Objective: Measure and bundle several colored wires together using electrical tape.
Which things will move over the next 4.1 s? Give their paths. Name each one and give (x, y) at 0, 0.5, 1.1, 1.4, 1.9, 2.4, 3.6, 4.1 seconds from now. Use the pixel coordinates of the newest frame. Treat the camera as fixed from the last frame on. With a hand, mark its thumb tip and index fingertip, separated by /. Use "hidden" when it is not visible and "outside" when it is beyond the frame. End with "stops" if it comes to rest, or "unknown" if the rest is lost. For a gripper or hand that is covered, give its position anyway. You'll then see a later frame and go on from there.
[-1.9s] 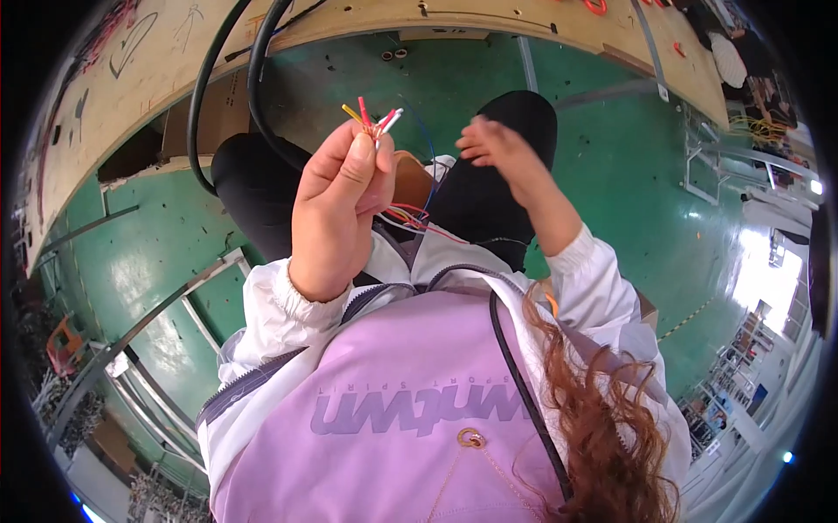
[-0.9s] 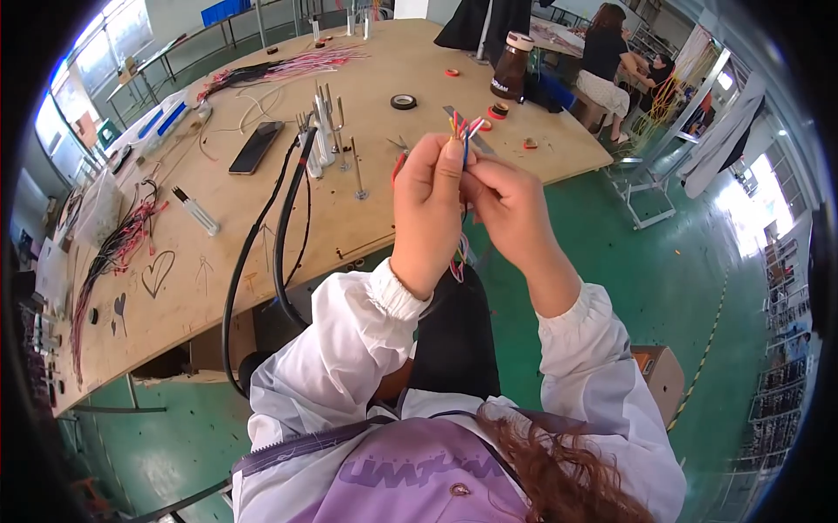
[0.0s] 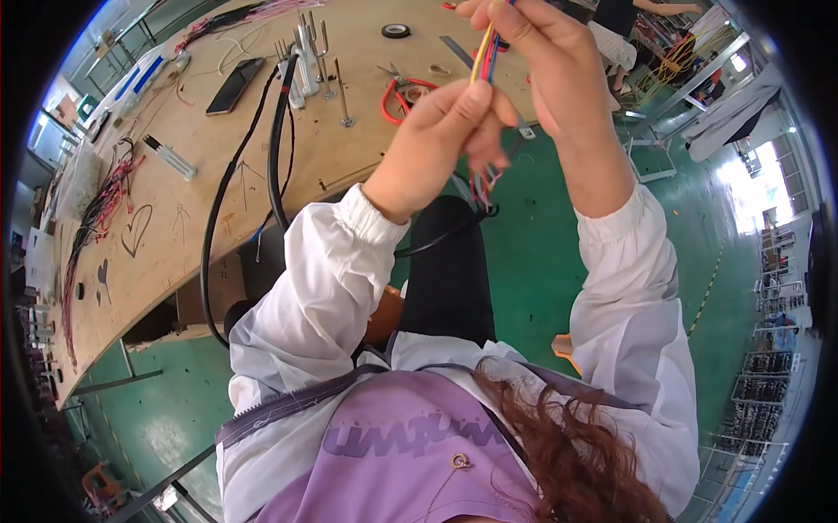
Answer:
bundle of colored wires with black sleeve: (483, 131) (437, 274) (505, 283) (519, 255) (514, 259) (447, 274) (486, 256) (473, 267)
left hand: (482, 87)/(517, 118) (395, 303)/(397, 306) (451, 241)/(448, 252) (508, 227)/(514, 239) (513, 273)/(502, 270) (410, 291)/(400, 285) (478, 260)/(481, 267) (468, 266)/(465, 273)
right hand: (524, 20)/(492, 11) (510, 178)/(493, 187) (557, 230)/(543, 236) (552, 214)/(538, 218) (540, 216)/(528, 225) (511, 245)/(506, 243) (490, 255)/(480, 253) (536, 232)/(532, 222)

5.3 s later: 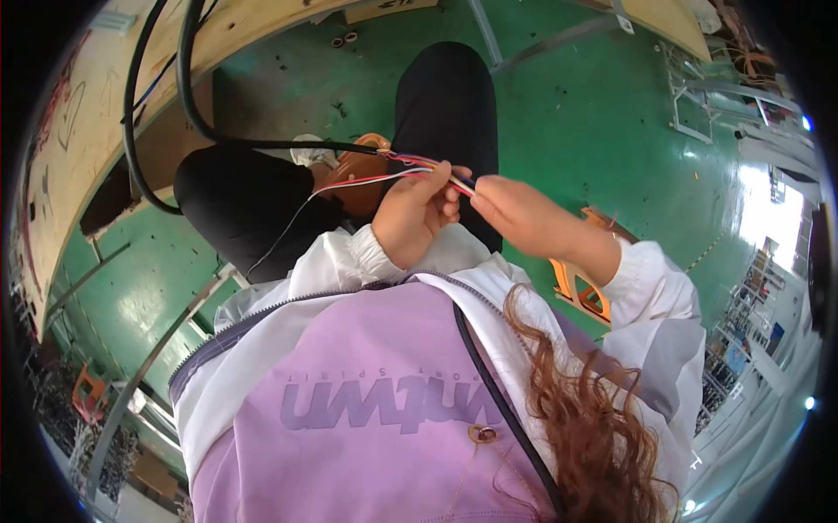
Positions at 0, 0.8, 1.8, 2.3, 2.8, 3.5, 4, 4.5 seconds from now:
bundle of colored wires with black sleeve: (432, 167) (471, 181) (475, 181) (452, 182) (419, 177) (419, 136) (409, 128) (401, 131)
left hand: (442, 160)/(466, 178) (501, 192)/(505, 208) (498, 191)/(500, 212) (417, 144)/(431, 156) (347, 132)/(365, 147) (322, 102)/(335, 114) (314, 110)/(325, 117) (310, 111)/(323, 120)
right hand: (473, 201)/(490, 204) (517, 221)/(515, 231) (511, 220)/(515, 244) (509, 236)/(522, 248) (487, 222)/(504, 237) (543, 193)/(538, 208) (536, 171)/(529, 181) (516, 154)/(514, 135)

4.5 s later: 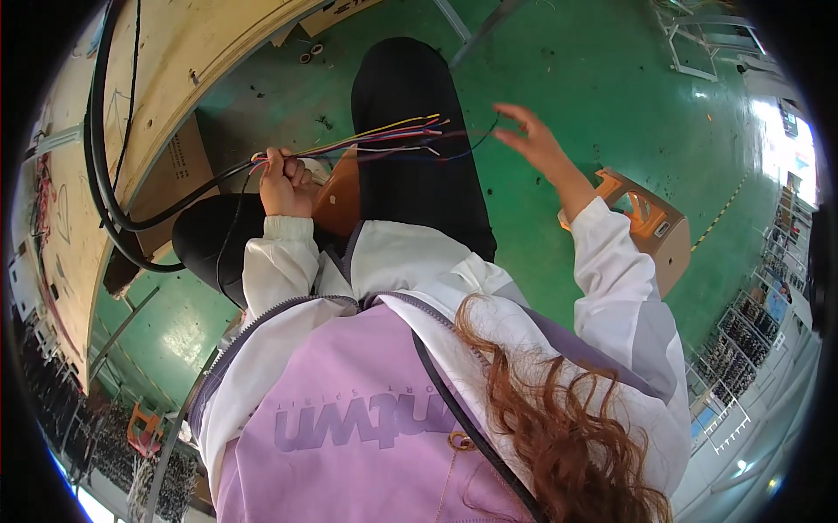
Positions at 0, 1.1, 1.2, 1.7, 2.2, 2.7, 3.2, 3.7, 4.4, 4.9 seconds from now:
bundle of colored wires with black sleeve: (367, 141) (361, 133) (361, 134) (365, 124) (381, 140) (391, 144) (401, 130) (405, 131) (396, 114) (386, 122)
steel ruler: outside outside outside outside outside outside (440, 111) (435, 110) (422, 99) (416, 111)
left hand: (272, 147)/(286, 152) (276, 146)/(290, 150) (278, 147)/(293, 152) (279, 140)/(289, 149) (296, 146)/(309, 153) (325, 125)/(342, 139) (345, 108)/(366, 122) (347, 108)/(367, 121) (330, 101)/(342, 116) (308, 108)/(317, 124)
right hand: (495, 137)/(490, 115) (447, 114)/(452, 114) (449, 115)/(453, 114) (452, 109)/(456, 107) outside outside (512, 141)/(535, 167) (505, 132)/(532, 155) (482, 109)/(497, 99) (458, 143)/(458, 136)

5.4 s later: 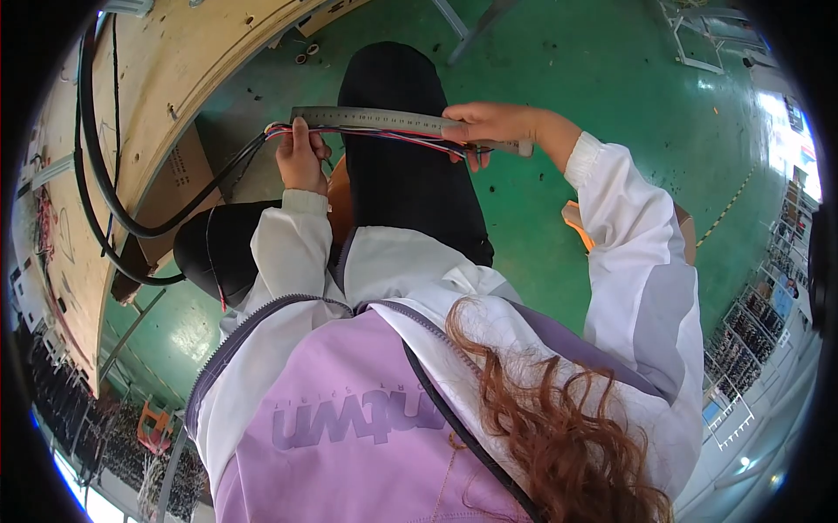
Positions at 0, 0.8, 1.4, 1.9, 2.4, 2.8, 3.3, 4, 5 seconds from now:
bundle of colored wires with black sleeve: (380, 133) (380, 135) (381, 136) (380, 136) (379, 136) (379, 137) (378, 138) (380, 142) (348, 136)
right hand: (447, 142)/(448, 143) (450, 141)/(447, 145) (454, 142)/(451, 147) (454, 143)/(451, 146) (457, 141)/(454, 145) (456, 143)/(458, 147) (460, 142)/(453, 147) (444, 121)/(447, 146) (392, 145)/(372, 137)

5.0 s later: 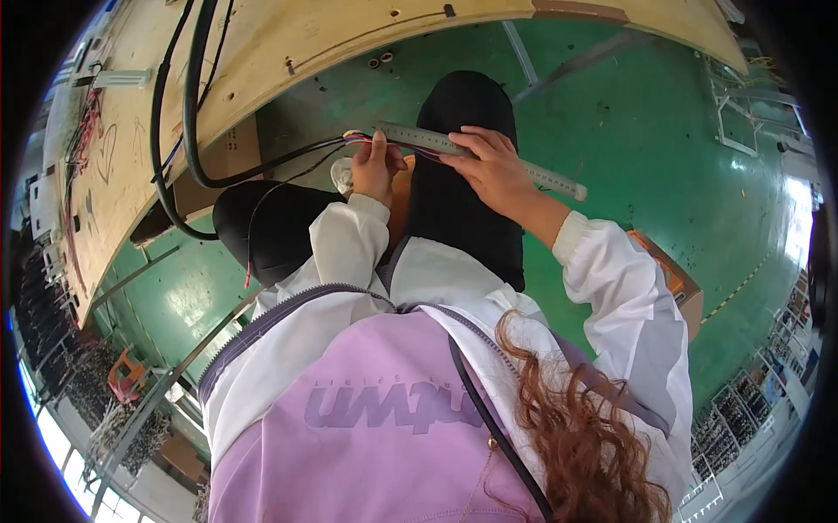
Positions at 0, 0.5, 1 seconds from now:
bundle of colored wires with black sleeve: (422, 150) (424, 151) (447, 168)
steel ruler: (479, 154) (468, 152) (489, 114)
right hand: (461, 170)/(446, 158) (465, 173)/(448, 161) (513, 142)/(521, 134)

